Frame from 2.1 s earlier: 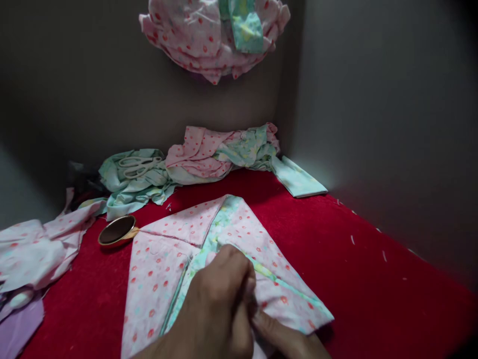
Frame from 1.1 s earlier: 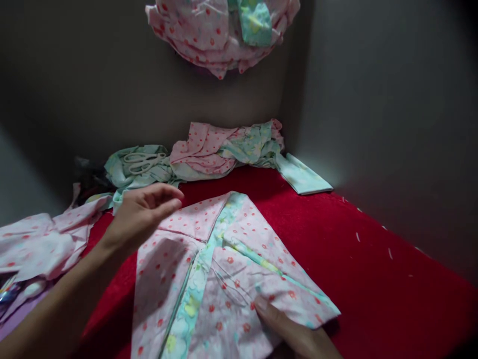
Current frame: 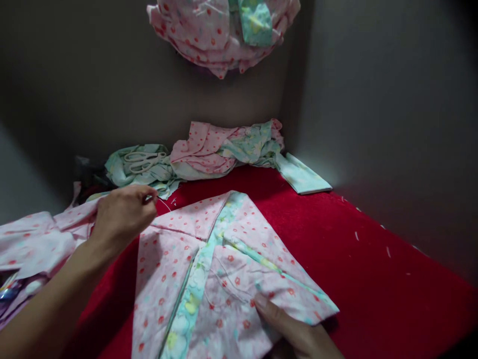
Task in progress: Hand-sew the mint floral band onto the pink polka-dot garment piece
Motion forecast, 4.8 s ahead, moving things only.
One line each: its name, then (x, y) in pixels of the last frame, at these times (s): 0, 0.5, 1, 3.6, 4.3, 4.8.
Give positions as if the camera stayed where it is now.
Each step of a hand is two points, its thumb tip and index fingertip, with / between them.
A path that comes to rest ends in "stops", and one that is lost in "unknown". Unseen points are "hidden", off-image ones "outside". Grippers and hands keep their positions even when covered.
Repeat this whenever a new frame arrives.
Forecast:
pink polka-dot garment piece with mint floral band: (224, 275) (227, 271) (223, 275) (225, 264) stops
sewing needle with white thread: (157, 199) (238, 283) (178, 206) hidden hidden hidden
left hand: (157, 198)/(162, 195) (217, 282)/(229, 296) (173, 205)/(174, 209) (222, 324)/(225, 345) (226, 321)/(231, 345) (235, 313)/(236, 337)

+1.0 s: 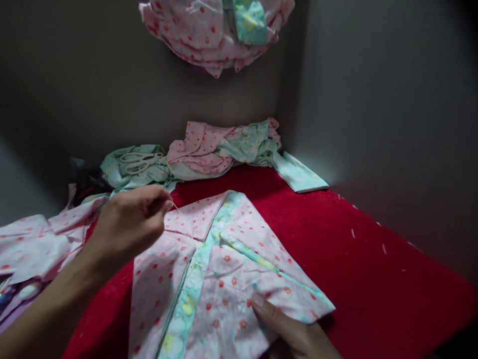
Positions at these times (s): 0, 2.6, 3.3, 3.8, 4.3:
pink polka-dot garment piece with mint floral band: (220, 275) (221, 264) stops
left hand: (169, 206)/(169, 210) (218, 325)/(221, 346) (222, 322)/(227, 346) (231, 313)/(233, 337) (226, 326)/(225, 335)

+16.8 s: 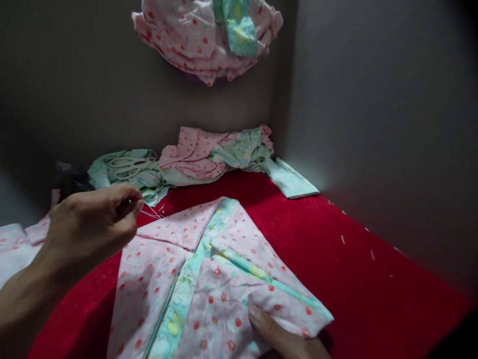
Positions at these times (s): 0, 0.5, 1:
left hand: (140, 205)/(138, 210) (136, 217)/(139, 220) (224, 331)/(218, 346)

